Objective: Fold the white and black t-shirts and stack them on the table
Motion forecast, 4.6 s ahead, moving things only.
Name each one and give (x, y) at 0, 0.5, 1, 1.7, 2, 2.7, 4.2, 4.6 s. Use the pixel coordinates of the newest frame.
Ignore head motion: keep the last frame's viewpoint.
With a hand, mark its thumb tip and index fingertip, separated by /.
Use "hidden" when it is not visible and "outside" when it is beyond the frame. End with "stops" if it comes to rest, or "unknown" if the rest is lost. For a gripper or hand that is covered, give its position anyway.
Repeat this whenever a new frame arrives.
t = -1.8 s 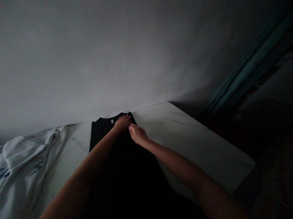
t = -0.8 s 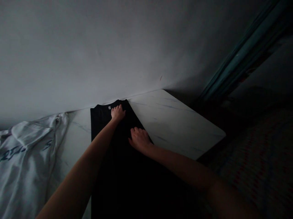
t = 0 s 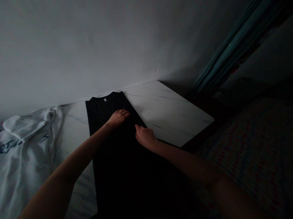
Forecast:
black t-shirt: (121, 152) (124, 157) (127, 158) (128, 154) (127, 154) (125, 153) (114, 131) (111, 114)
left hand: (125, 117)/(130, 116) (136, 136)/(147, 133) (141, 150)/(148, 144) (157, 174)/(167, 166) (155, 177)/(164, 171) (131, 119)/(135, 114) (78, 149)/(89, 144) (85, 95)/(86, 96)
right hand: (138, 132)/(136, 127) (159, 150)/(151, 144) (145, 138)/(138, 132) (159, 165)/(160, 157) (168, 170)/(162, 168) (131, 132)/(127, 124) (142, 121)/(139, 124) (119, 91)/(119, 91)

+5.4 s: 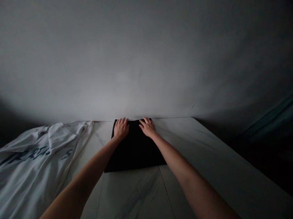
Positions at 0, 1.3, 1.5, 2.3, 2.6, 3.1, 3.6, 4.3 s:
black t-shirt: (135, 146) (142, 192) outside outside outside (208, 134) (198, 132) (214, 133)
left hand: (127, 125)/(127, 120) (110, 162)/(111, 154) (111, 173)/(112, 166) (123, 153)/(118, 152) (149, 148)/(144, 136) (169, 119)/(170, 117) (163, 119)/(164, 117) (180, 153)/(179, 145)
right hand: (141, 125)/(141, 121) (161, 156)/(162, 150) (165, 165)/(167, 157) (160, 151)/(163, 154) (190, 153)/(189, 154) (198, 120)/(196, 120) (192, 120)/(191, 118) (216, 144)/(215, 141)

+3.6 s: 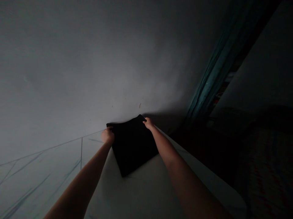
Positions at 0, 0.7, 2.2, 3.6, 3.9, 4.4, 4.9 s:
black t-shirt: (133, 143) (124, 153) hidden hidden hidden hidden hidden
left hand: (110, 131)/(112, 128) (123, 175)/(124, 161) (110, 201)/(107, 175) unknown
right hand: (143, 122)/(142, 120) (162, 142)/(162, 139) unknown

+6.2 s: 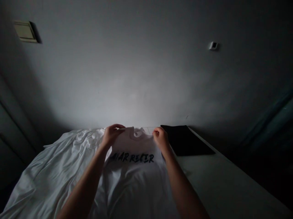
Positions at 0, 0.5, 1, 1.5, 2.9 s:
white t-shirt with blue lettering: (135, 176) (131, 181) (128, 182) (132, 187) (136, 175)
left hand: (125, 129)/(123, 129) (131, 143)/(130, 141) (124, 136)/(124, 139) (134, 144)/(133, 145) (114, 138)/(111, 136)
right hand: (155, 132)/(154, 134) (136, 145)/(138, 145) (144, 140)/(143, 145) (138, 147)/(139, 144) (162, 124)/(161, 125)

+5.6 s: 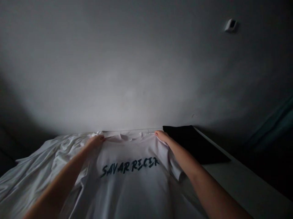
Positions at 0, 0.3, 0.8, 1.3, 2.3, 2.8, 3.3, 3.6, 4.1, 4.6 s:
white t-shirt with blue lettering: (130, 182) (131, 174) (133, 181) (127, 204) (136, 216) (133, 217) (131, 191) (135, 188) (133, 180) (135, 180)
left hand: (105, 139)/(103, 142) (109, 134)/(107, 135) (125, 142)/(124, 135) (99, 188)/(101, 173) outside unknown
right hand: (155, 135)/(156, 138) (153, 131)/(152, 132) (141, 139)/(140, 134) (175, 167)/(174, 169) outside (223, 218)/outside (160, 134)/(159, 133) (150, 136)/(151, 136) (148, 131)/(148, 130) (138, 138)/(141, 133)

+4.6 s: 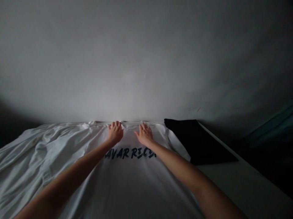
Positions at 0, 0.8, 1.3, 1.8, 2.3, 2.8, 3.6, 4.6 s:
white t-shirt with blue lettering: (130, 173) (126, 193) (127, 193) (127, 196) (125, 189) (132, 174) (141, 175) (143, 172)
left hand: (122, 129)/(121, 124) (100, 160)/(100, 150) (90, 191)/(84, 174) outside outside (129, 150)/(130, 145) (180, 130)/(185, 127) (167, 128)/(168, 122)
right hand: (136, 131)/(140, 125) (154, 152)/(158, 144) (169, 182)/(175, 168) outside/(183, 201) (186, 218)/(184, 192) (178, 142)/(176, 140) (185, 142)/(185, 140) (176, 136)/(174, 130)

